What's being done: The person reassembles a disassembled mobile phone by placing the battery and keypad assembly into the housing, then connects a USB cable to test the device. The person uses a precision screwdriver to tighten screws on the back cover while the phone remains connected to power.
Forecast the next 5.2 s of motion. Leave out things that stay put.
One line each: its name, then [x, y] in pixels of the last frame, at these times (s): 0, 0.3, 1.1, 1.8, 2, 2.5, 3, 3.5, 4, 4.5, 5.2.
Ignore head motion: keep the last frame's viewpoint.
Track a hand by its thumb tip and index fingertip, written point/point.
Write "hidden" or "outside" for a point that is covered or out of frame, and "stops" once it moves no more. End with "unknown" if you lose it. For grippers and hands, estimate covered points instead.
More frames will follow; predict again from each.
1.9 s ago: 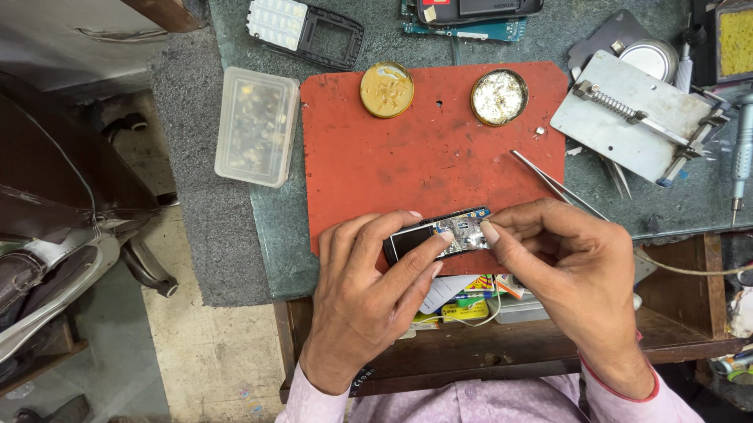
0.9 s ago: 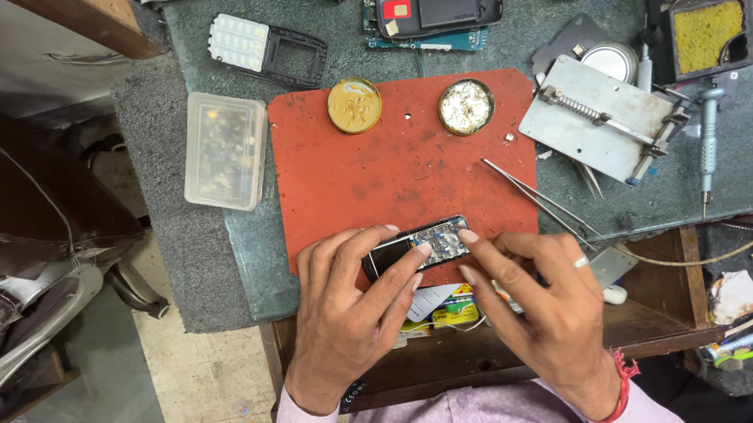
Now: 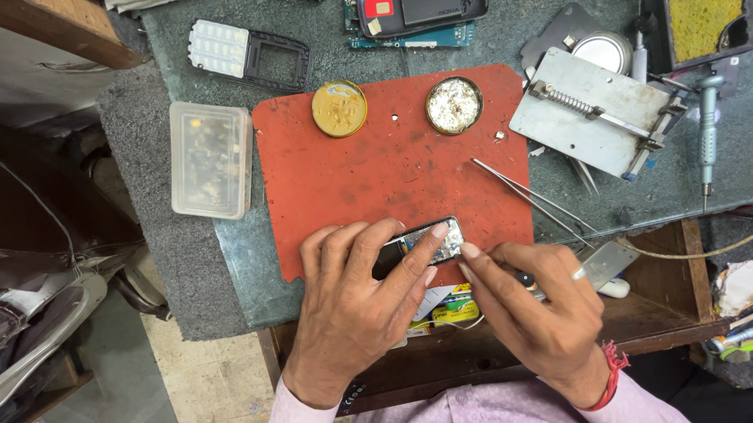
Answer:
black mobile phone body: [416, 247] [414, 250] [410, 257] [402, 259] [405, 262] [401, 260] [287, 238] [333, 263] [384, 285] [403, 290] [411, 295]
red SIM card: [378, 8] [378, 8] [378, 8] [378, 8] [378, 8] [378, 8] [378, 10] [409, 27] [431, 277] [417, 277] [421, 285]
left hand: [428, 276]/[440, 231] [423, 279]/[442, 238] [418, 288]/[409, 224] [413, 286]/[395, 220] [413, 286]/[395, 219] [414, 284]/[393, 223] [252, 261]/[299, 208] [291, 274]/[340, 232] [346, 285]/[407, 258] [374, 297]/[420, 259] [383, 301]/[431, 267]
right hand: [473, 269]/[471, 244] [480, 276]/[482, 257] [431, 296]/[433, 247] [445, 286]/[446, 239] [452, 297]/[451, 258] [414, 22]/[408, 10] [382, 15]/outside [413, 58]/[394, 33] [457, 300]/[442, 285] [443, 291]/[438, 279] [437, 297]/[433, 278]

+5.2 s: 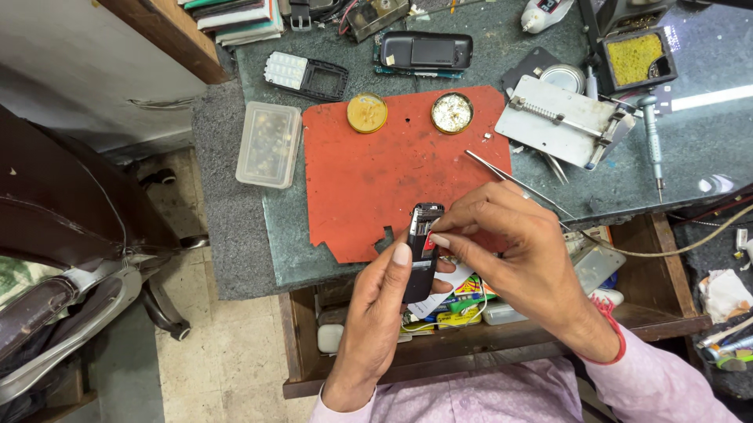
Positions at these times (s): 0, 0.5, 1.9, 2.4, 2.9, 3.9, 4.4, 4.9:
black mobile phone body: [421, 251] [421, 252] [404, 245] [375, 251] [361, 262] [378, 263] [396, 243] [416, 243]
red SIM card: [429, 243] [430, 244] [409, 240] [380, 247] [369, 257] [385, 257] [404, 238] hidden
black phone battery: [432, 52] [432, 52] [432, 52] [432, 52] [424, 53] [432, 19] [465, 182] [425, 233]
left hand: [398, 248]/[438, 235] [396, 248]/[439, 237] [379, 249]/[418, 224] [357, 258]/[385, 224] [337, 265]/[369, 239] [347, 264]/[379, 233] [363, 246]/[403, 223] [381, 249]/[425, 221]
right hand: [442, 244]/[439, 226] [442, 242]/[442, 227] [424, 263]/[414, 231] [439, 53]/[416, 48] [447, 72]/[406, 42] [434, 37]/[425, 8] [484, 179]/[474, 163] [440, 258]/[449, 240]

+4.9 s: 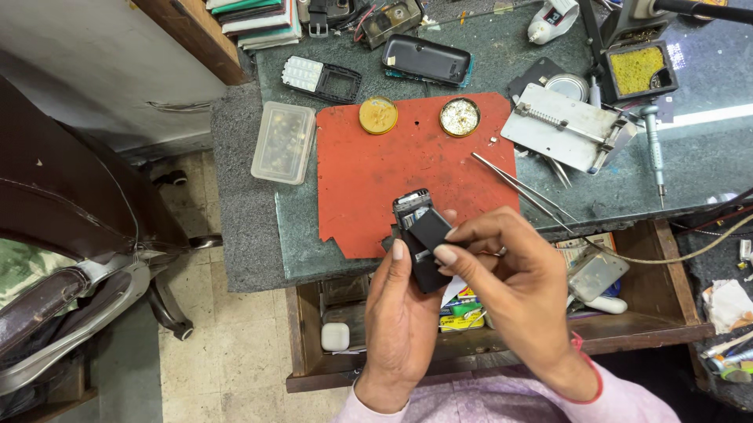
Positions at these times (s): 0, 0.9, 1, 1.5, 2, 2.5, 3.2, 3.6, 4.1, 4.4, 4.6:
black mobile phone body: [422, 241] [434, 251] [434, 254] [444, 285] [489, 238] [431, 123] [431, 148] [436, 151] [447, 144] stops
black phone battery: [432, 230] [436, 242] [436, 245] [455, 275] hidden hidden hidden hidden hidden hidden hidden
left hand: [389, 245]/[432, 220] [401, 254]/[441, 241] [403, 255]/[443, 242] [410, 292]/[434, 264] [410, 234]/[425, 204] [425, 147]/[424, 133] [425, 175]/[424, 159] [429, 177]/[428, 164] [420, 178]/[434, 168] [428, 187]/[435, 170] [428, 187]/[435, 171]
right hand: [446, 254]/[455, 238] [432, 281]/[443, 239] [437, 283]/[447, 241] [460, 289]/[472, 242] [522, 295]/[520, 272] [468, 152]/[460, 119] [454, 174]/[449, 157] [457, 174]/[452, 161] [466, 168]/[463, 158] stops

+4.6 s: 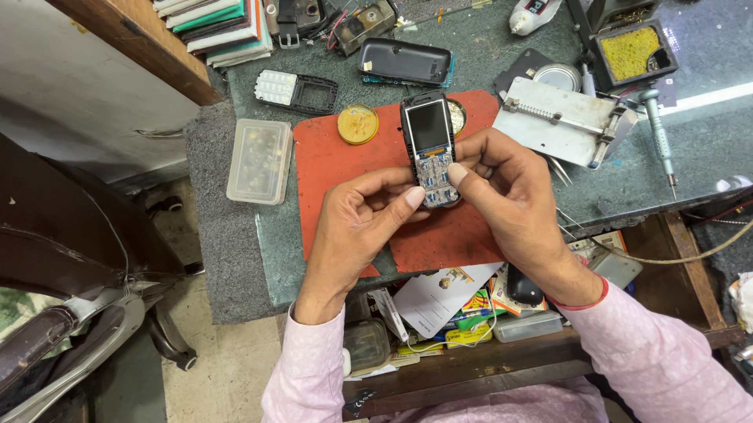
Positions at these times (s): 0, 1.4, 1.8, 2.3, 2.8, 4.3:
black mobile phone body: [432, 150] [427, 157] [435, 152] [430, 153] [431, 156] [401, 166]
right hand: [455, 173]/[450, 163] [454, 181]/[448, 170] [458, 176]/[454, 167] [456, 178]/[453, 168] [456, 179]/[455, 173] [436, 195]/[431, 167]

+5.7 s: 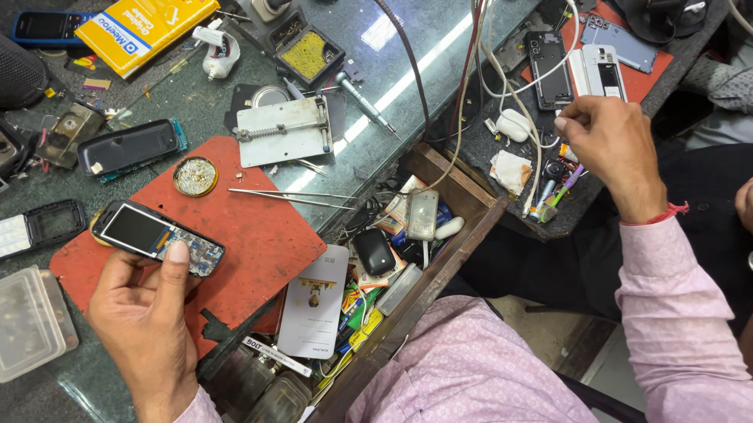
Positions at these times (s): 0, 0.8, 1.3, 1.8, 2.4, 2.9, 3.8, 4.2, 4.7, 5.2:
black mobile phone body: [159, 237] [163, 236] [172, 227] [155, 230] [146, 233] [162, 232] outside [376, 382] [452, 349] [447, 351]
phone front housing with white keypad: [35, 228] [35, 228] [35, 228] [35, 228] [22, 223] [39, 167] [246, 246] stops
white USB cable: [548, 143] [562, 60] [449, 110] hidden hidden hidden hidden hidden hidden hidden
left hand: [177, 248]/[165, 239] [183, 246]/[171, 233] [190, 239]/[183, 228] [168, 237]/[147, 217] [157, 239]/[136, 214] [168, 238]/[154, 207] outside [382, 401]/[364, 357] [445, 374]/[445, 332] [445, 382]/[447, 339]
right hand: [564, 122]/[567, 116] [578, 46]/[584, 34] [461, 114]/[459, 118] [219, 167]/[207, 150] [36, 240]/outside [24, 173]/[21, 150] [458, 317]/[436, 313] [452, 334]/[448, 315] [499, 341]/[507, 339] [461, 351]/[467, 333]

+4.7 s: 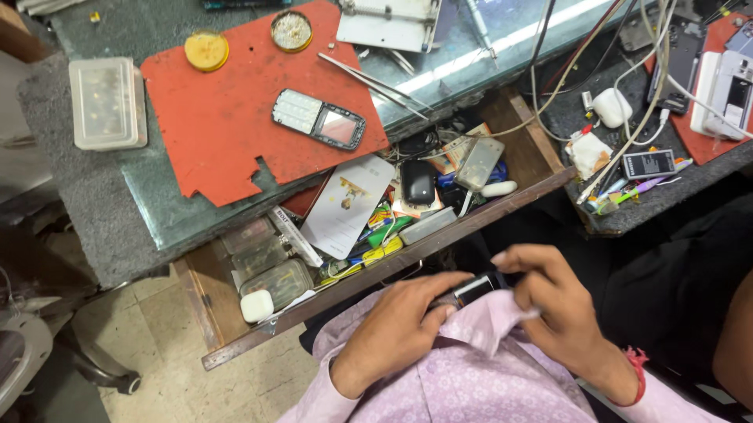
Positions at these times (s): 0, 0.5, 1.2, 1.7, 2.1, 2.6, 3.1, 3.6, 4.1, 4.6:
black mobile phone body: [468, 293] [458, 297] [453, 299] [461, 296] [461, 295] [450, 299] [449, 300] [457, 296] [448, 301] [453, 294]
left hand: [453, 311]/[468, 275] [449, 319]/[465, 283] [449, 321]/[463, 288] [440, 322]/[461, 289] [440, 319]/[460, 290] [447, 319]/[462, 290] [446, 321]/[461, 290] [438, 323]/[459, 291] [448, 321]/[459, 291] [444, 309]/[458, 283]
right hand: [515, 305]/[525, 303] [469, 306]/[481, 293] [488, 303]/[489, 298] [459, 308]/[491, 298] [463, 316]/[491, 298] [478, 303]/[491, 298] [482, 301]/[481, 294] [453, 312]/[485, 299] [486, 300]/[482, 298] [486, 313]/[471, 276]

